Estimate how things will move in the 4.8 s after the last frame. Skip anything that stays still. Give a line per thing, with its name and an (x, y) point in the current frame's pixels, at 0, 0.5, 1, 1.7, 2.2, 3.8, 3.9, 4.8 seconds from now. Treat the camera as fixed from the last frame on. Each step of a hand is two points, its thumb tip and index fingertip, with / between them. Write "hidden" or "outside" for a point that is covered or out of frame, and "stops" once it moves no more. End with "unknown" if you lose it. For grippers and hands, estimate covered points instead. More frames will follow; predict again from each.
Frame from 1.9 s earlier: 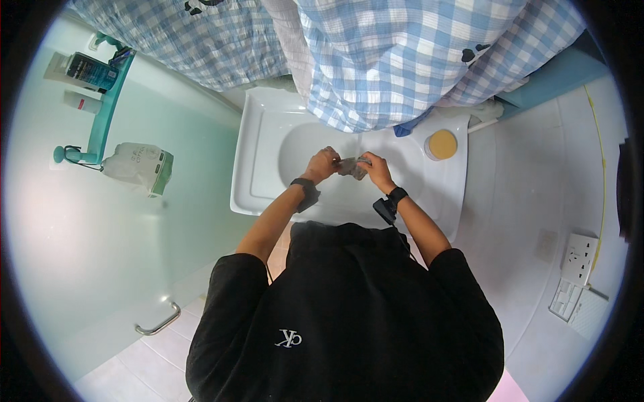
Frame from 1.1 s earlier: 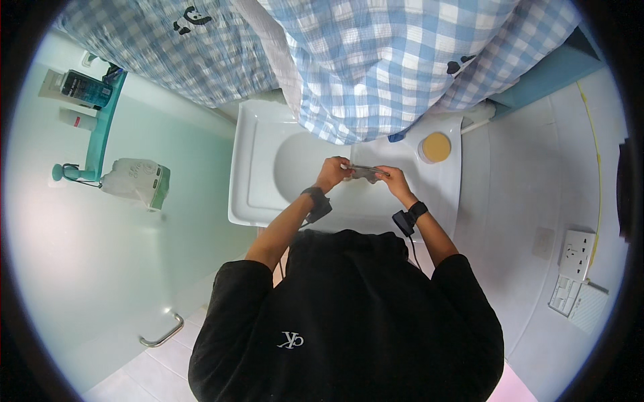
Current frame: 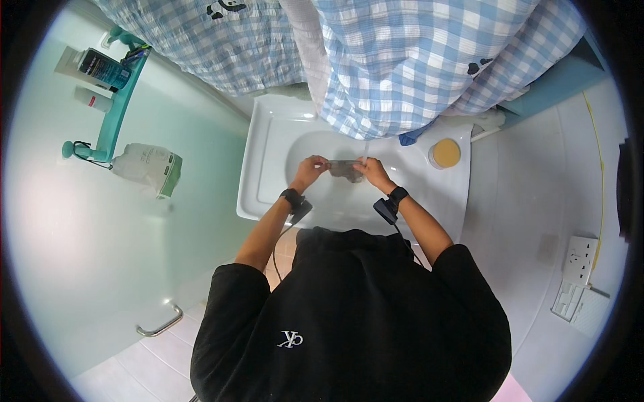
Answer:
small grey cloth: (345, 170) (354, 173) (354, 172) (361, 165) (364, 171) (364, 171) (364, 170) (352, 180)
left hand: (327, 165)/(326, 162) (341, 156)/(337, 154) (350, 178)/(349, 168) (361, 177)/(359, 171) (362, 178)/(358, 170) (361, 159)/(363, 166) (362, 160)/(364, 165) (342, 175)/(348, 174)
right hand: (355, 166)/(357, 165) (363, 166)/(365, 158) (352, 183)/(352, 169) (360, 173)/(362, 160) (367, 177)/(370, 176) (371, 169)/(373, 164) (372, 169)/(374, 164) (363, 178)/(365, 171)

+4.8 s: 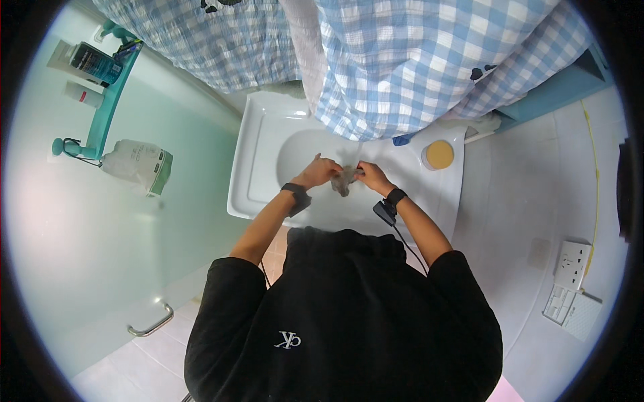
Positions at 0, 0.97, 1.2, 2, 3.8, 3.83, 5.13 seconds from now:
small grey cloth: (343, 179) (338, 175) (357, 168) (384, 173) (356, 169) (357, 169) (353, 165)
left hand: (333, 174)/(339, 173) (315, 173)/(317, 168) (325, 172)/(326, 168) (351, 168)/(351, 165) (352, 171)/(356, 164) (352, 170)/(356, 163) (357, 172)/(351, 160)
right hand: (354, 178)/(356, 170) (365, 165)/(363, 163) (387, 167)/(385, 164) (422, 171)/(420, 169) (347, 179)/(352, 159) (347, 178)/(351, 160) (347, 180)/(356, 175)

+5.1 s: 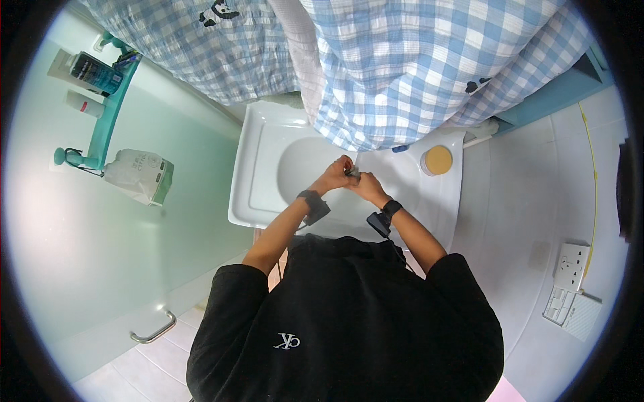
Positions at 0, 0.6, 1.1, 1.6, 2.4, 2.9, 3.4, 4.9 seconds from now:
small grey cloth: (353, 173) (358, 184) (356, 188) (361, 181) (353, 173) (360, 169) (357, 177) (355, 172)
left hand: (357, 180)/(351, 168) (356, 196)/(353, 189) (353, 194)/(351, 188) (349, 179)/(353, 169) (345, 176)/(345, 168) (350, 174)/(352, 164) (348, 181)/(351, 172) (351, 175)/(352, 167)
right hand: (348, 187)/(357, 182) (362, 188)/(359, 176) (358, 193)/(361, 186) (358, 192)/(358, 186) (346, 182)/(345, 177) (351, 178)/(350, 174) (350, 183)/(350, 177) (369, 175)/(368, 170)

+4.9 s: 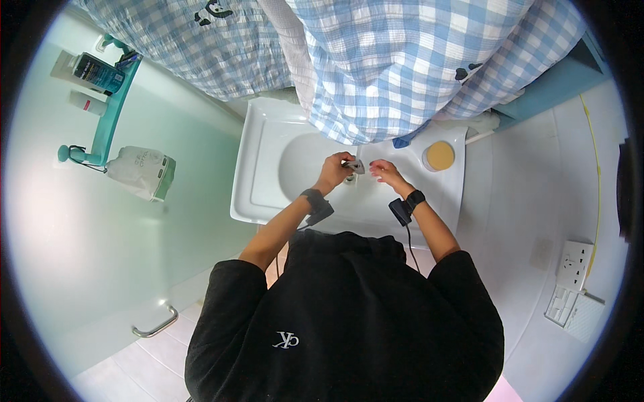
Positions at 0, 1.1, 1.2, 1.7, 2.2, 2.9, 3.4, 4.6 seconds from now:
small grey cloth: (356, 167) (361, 169) (357, 163) (352, 167) (354, 176) (349, 182) hidden (351, 192)
left hand: (352, 170)/(353, 162) (355, 160)/(356, 155) (352, 159)/(353, 155) (351, 162)/(358, 164) (351, 180)/(346, 178) (355, 194)/(344, 196) (360, 196)/(351, 197) (348, 213)/(338, 204)
right hand: (371, 170)/(370, 165) (357, 156)/(359, 146) (352, 179)/(353, 170) (366, 165)/(361, 156) (361, 179)/(362, 175) (356, 182)/(348, 169) (361, 188)/(360, 183) (360, 193)/(354, 187)

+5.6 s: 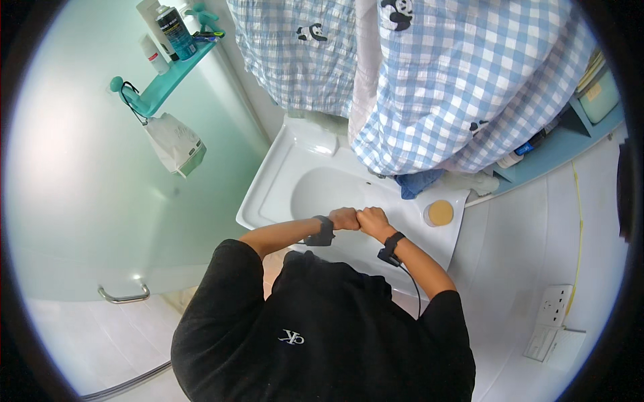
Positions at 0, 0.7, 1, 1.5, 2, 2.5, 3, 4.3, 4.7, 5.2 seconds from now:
small grey cloth: hidden (350, 240) (353, 244) (353, 250) (350, 310) (346, 354) outside outside outside hidden
left hand: (357, 226)/(352, 222) (344, 242)/(342, 242) (348, 247)/(346, 245) (347, 254)/(348, 251) (339, 294)/(346, 288) (340, 352)/(342, 347) outside outside outside unknown
right hand: (362, 222)/(362, 218) (350, 244)/(351, 245) (353, 247)/(354, 248) (358, 251)/(359, 249) (347, 296)/(350, 290) (343, 357)/(347, 354) outside outside outside outside

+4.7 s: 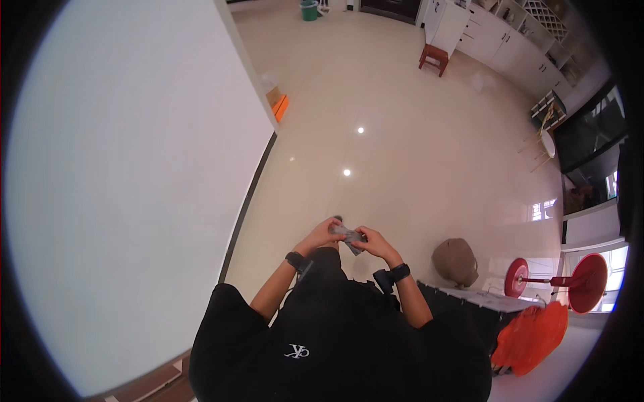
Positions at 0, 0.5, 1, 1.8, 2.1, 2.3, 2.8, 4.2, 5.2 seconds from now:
small grey cloth: (349, 238) (371, 131) (350, 49) (299, 9) (283, 1) outside outside (180, 7) (142, 29)
left hand: (345, 237)/(341, 225) (368, 124)/(366, 120) (346, 48)/(346, 48) (297, 9)/(298, 7) (280, 1)/(277, 3) outside/(266, 1) outside (177, 5)/(178, 7) (140, 29)/(141, 30)
right hand: (353, 244)/(355, 235) (378, 138)/(379, 133) (355, 48)/(352, 45) (303, 8)/(301, 8) outside outside outside (182, 5)/(182, 7) (143, 27)/(144, 28)

